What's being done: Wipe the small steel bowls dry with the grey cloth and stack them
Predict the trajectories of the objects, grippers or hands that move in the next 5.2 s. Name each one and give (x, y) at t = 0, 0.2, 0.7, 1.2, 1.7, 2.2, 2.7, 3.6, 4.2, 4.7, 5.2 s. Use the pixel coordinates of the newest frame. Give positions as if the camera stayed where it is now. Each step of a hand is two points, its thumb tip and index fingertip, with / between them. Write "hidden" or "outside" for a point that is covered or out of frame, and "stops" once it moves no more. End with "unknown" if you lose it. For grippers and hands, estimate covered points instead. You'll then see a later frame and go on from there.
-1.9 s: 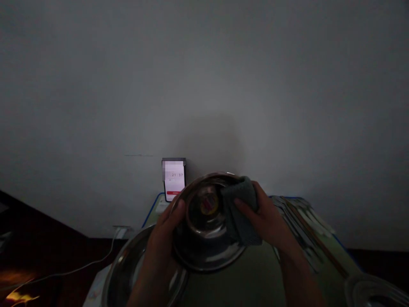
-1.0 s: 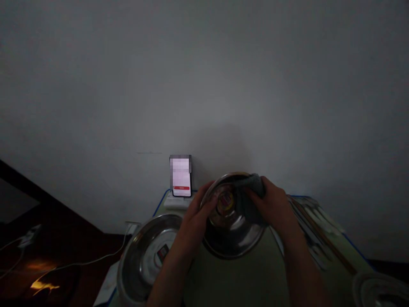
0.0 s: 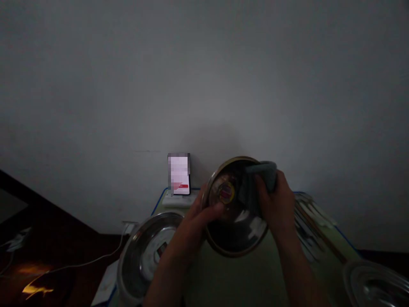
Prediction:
small steel bowl: (237, 206) (236, 199) (235, 196) (235, 199) (202, 177) (205, 183) (228, 201) (213, 184) (235, 210) (233, 202) (213, 168)
grey cloth: (258, 185) (255, 180) (248, 184) (223, 207) (208, 191) (239, 173) (249, 186) (233, 189) (253, 182) (261, 176) (227, 187)
left hand: (225, 202)/(223, 180) (223, 192)/(219, 174) (223, 187)/(211, 170) (216, 181)/(222, 177) (185, 185)/(183, 175) (204, 198)/(188, 175) (211, 181)/(214, 176) (198, 185)/(187, 169) (225, 198)/(221, 189) (222, 202)/(222, 190) (213, 184)/(205, 166)
right hand: (255, 175)/(261, 169) (253, 177)/(274, 162) (244, 184)/(239, 173) (222, 198)/(210, 186) (198, 222)/(188, 197) (230, 194)/(233, 170) (250, 184)/(250, 163) (233, 180)/(237, 175) (255, 187)/(250, 180) (253, 180)/(259, 174) (228, 181)/(227, 176)

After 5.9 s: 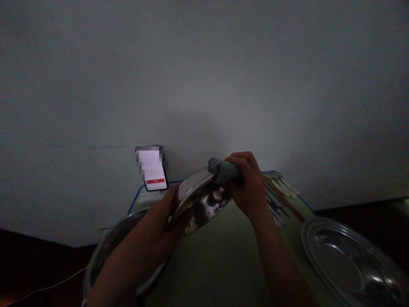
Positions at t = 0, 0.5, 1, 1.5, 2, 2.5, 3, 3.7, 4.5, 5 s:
small steel bowl: (201, 200) (188, 156) (208, 180) (216, 196) (214, 194) (205, 186) (195, 173) (210, 206) (198, 179) (204, 196)
grey cloth: (224, 171) (217, 170) (235, 164) (239, 158) (239, 156) (239, 156) (224, 160) (222, 170) (225, 170) (228, 167)
left hand: (194, 212)/(195, 192) (190, 182)/(190, 171) (193, 190)/(186, 168) (207, 199)/(203, 177) (199, 196)/(200, 176) (191, 190)/(188, 172) unknown
right hand: (228, 174)/(222, 164) (217, 165)/(215, 161) (231, 164)/(234, 163) (232, 166)/(240, 164) (232, 163)/(240, 164) (232, 160)/(236, 161) (223, 166)/(229, 161) (220, 177)/(224, 172) (223, 170)/(225, 166) (229, 177)/(227, 166)

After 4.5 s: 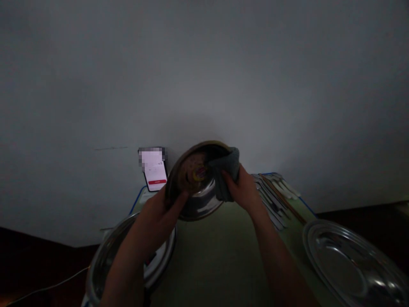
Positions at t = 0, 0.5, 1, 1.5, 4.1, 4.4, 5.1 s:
small steel bowl: (199, 180) (204, 197) (205, 188) (200, 170) (217, 198) (223, 198) (220, 197)
grey cloth: (226, 171) (229, 168) (243, 160) (222, 176) (240, 206) (243, 204) (239, 208)
left hand: (190, 191)/(189, 184) (197, 198)/(195, 186) (193, 195)/(194, 180) (196, 190)/(187, 170) (207, 213)/(206, 209) unknown
right hand: (223, 171)/(225, 168) (230, 178)/(227, 167) (229, 165)/(235, 162) (219, 175)/(218, 168) (235, 202)/(229, 199) (240, 199)/(234, 198) (232, 206)/(228, 202)

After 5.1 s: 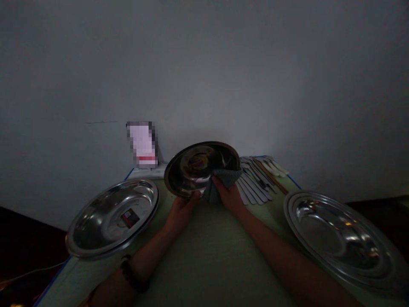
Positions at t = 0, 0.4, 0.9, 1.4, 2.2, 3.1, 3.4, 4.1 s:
small steel bowl: (202, 171) (211, 167) (209, 163) (203, 165) (208, 165) (207, 175) (204, 168) (206, 170)
grey cloth: (221, 182) (229, 178) (227, 179) (224, 179) (232, 177) (231, 177) (226, 177) (228, 177)
left hand: (200, 190)/(202, 186) (193, 186)/(197, 189) (191, 185)/(192, 185) (204, 193)/(205, 202) (195, 187)/(189, 183) (195, 187)/(194, 192) (205, 194)/(203, 198) (200, 188)/(198, 192)
right hand: (213, 178)/(211, 177) (220, 175)/(220, 171) (219, 175)/(217, 172) (218, 175)/(215, 174) (222, 173)/(221, 173) (220, 175)/(223, 171) stops

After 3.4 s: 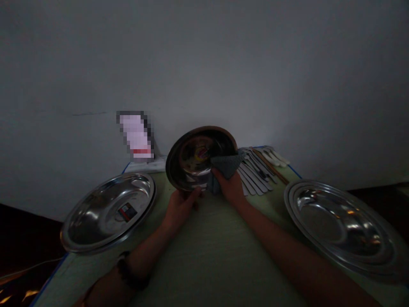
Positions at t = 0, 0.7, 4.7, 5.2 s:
small steel bowl: (201, 159) (203, 162) (198, 180) (202, 181)
grey cloth: (224, 169) (226, 169) (221, 171) (205, 191)
left hand: (202, 187)/(200, 190) (197, 180)/(196, 184) (180, 177)/(183, 170) unknown
right hand: (213, 169)/(217, 164) (216, 167)/(219, 163) (202, 188)/(205, 174) (204, 219)/(195, 210)

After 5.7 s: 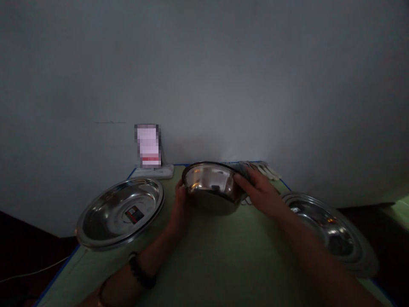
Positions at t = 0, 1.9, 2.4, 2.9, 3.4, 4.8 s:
small steel bowl: (214, 187) (209, 213) (207, 208) (205, 206) (208, 206) (203, 203)
grey cloth: (242, 171) (205, 185) (230, 208) (213, 186) (203, 190) (216, 203)
left hand: (182, 182)/(190, 178) (183, 188)/(197, 186) (182, 191)/(197, 188) (183, 189)/(197, 184) (184, 191)/(192, 188) (182, 191)/(194, 186)
right hand: (233, 175)/(230, 181) (184, 196)/(184, 190) (233, 206)/(233, 190) (203, 204)/(197, 186) (185, 215)/(177, 200) (210, 220)/(220, 191)

